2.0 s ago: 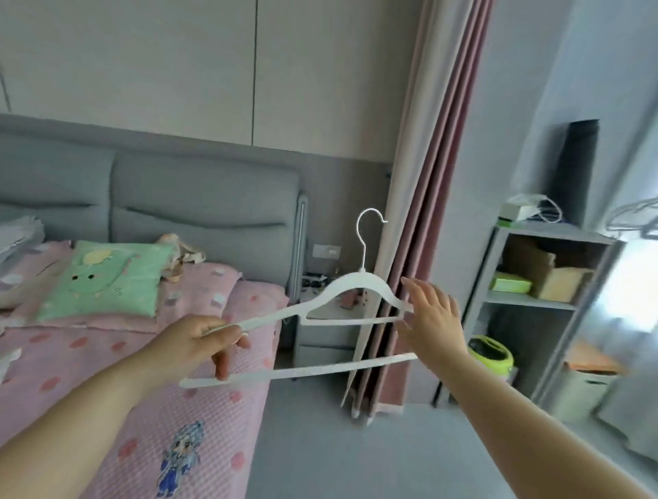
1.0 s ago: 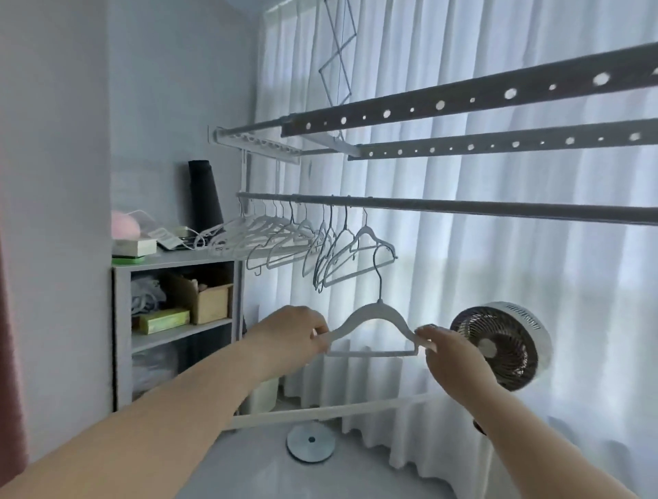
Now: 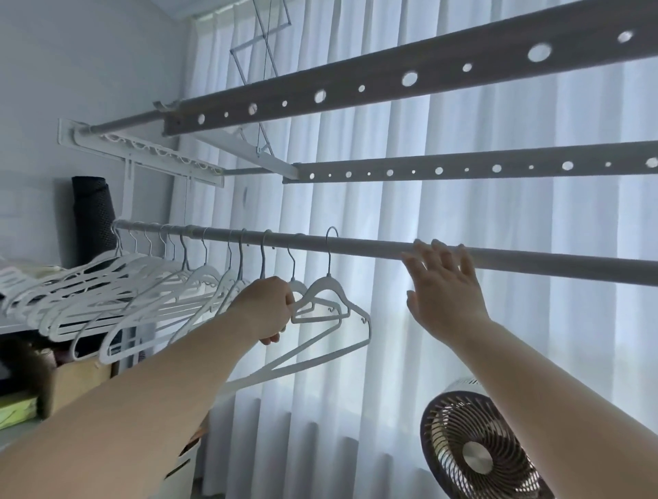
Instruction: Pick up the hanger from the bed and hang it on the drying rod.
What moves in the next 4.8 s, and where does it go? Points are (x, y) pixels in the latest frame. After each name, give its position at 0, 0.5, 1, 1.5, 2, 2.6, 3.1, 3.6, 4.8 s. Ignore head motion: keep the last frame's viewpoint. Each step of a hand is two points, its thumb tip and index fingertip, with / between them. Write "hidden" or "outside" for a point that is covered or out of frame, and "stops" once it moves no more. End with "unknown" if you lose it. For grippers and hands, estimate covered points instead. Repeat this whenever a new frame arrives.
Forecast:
left hand: (284, 302)/(290, 314) (297, 315)/(287, 313) outside unknown
right hand: (409, 276)/(403, 237) (399, 314)/(391, 278) (148, 467)/(134, 475) unknown

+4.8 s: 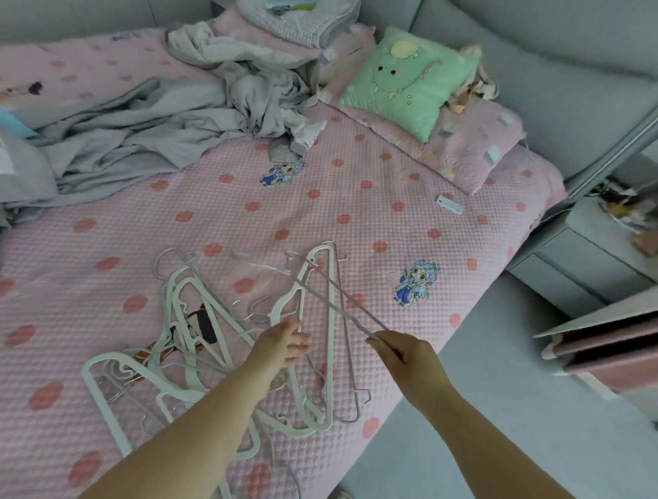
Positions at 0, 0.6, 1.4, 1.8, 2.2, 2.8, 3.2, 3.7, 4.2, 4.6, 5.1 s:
gray metal wire hanger: (324, 290) (528, 248) hidden hidden hidden hidden hidden hidden hidden hidden hidden
left hand: (294, 317)/(307, 328) (586, 294)/(598, 301) unknown
right hand: (370, 334)/(375, 348) outside unknown

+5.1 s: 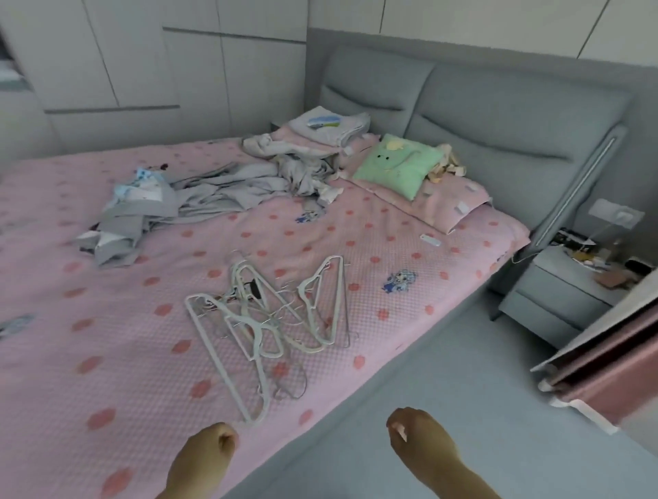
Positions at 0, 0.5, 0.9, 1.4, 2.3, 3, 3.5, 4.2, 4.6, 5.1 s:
white plastic hanger: (324, 298) (324, 298) (320, 300) (329, 297) (468, 268) hidden hidden hidden hidden hidden
left hand: (231, 429)/(237, 442) (218, 354)/(223, 346) (239, 353)/(234, 335) (237, 354)/(236, 349) (476, 267)/(471, 272) unknown
right hand: (390, 417)/(378, 412) (311, 341)/(311, 326) (309, 338)/(310, 324) (328, 316)/(330, 311) (485, 329)/(480, 295) unknown

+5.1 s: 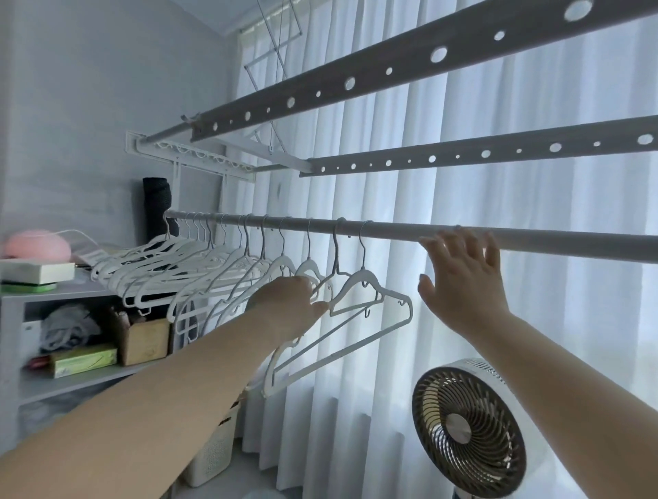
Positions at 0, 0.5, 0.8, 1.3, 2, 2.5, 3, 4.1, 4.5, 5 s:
left hand: (327, 296)/(310, 290) outside unknown
right hand: (429, 289)/(429, 253) outside/(1, 400) unknown

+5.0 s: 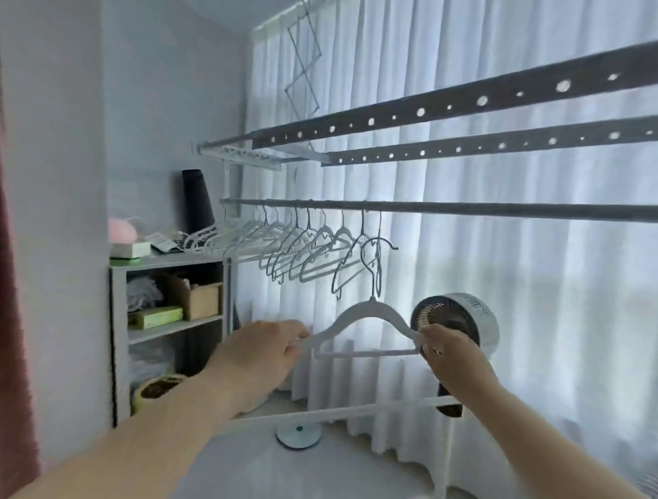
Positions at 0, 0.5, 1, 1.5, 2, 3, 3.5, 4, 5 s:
white plastic hanger: (360, 358) (400, 284) (390, 273) (406, 241) (395, 258) hidden hidden hidden hidden
left hand: (309, 330)/(318, 326) (368, 267)/(372, 272) (365, 256)/(368, 262) (382, 230)/(385, 236) (371, 249)/(372, 253) (157, 410)/(177, 410) unknown
right hand: (427, 344)/(414, 334) (446, 272)/(441, 254) (462, 227)/(460, 209) (464, 218)/(463, 196) (462, 220)/(462, 200) (283, 283)/(270, 278) outside unknown

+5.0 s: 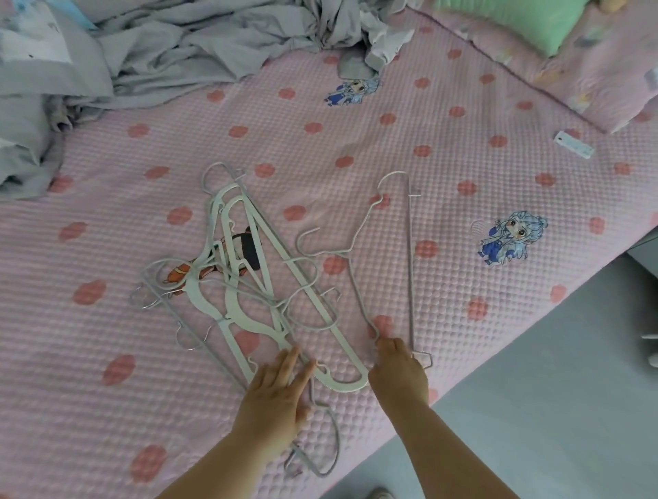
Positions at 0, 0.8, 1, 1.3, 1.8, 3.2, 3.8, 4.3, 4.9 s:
gray metal wire hanger: (383, 268) (598, 233) outside hidden hidden hidden hidden hidden hidden
left hand: (308, 453)/(304, 380) (451, 316)/(453, 312) outside unknown
right hand: (387, 359)/(377, 330) outside outside unknown

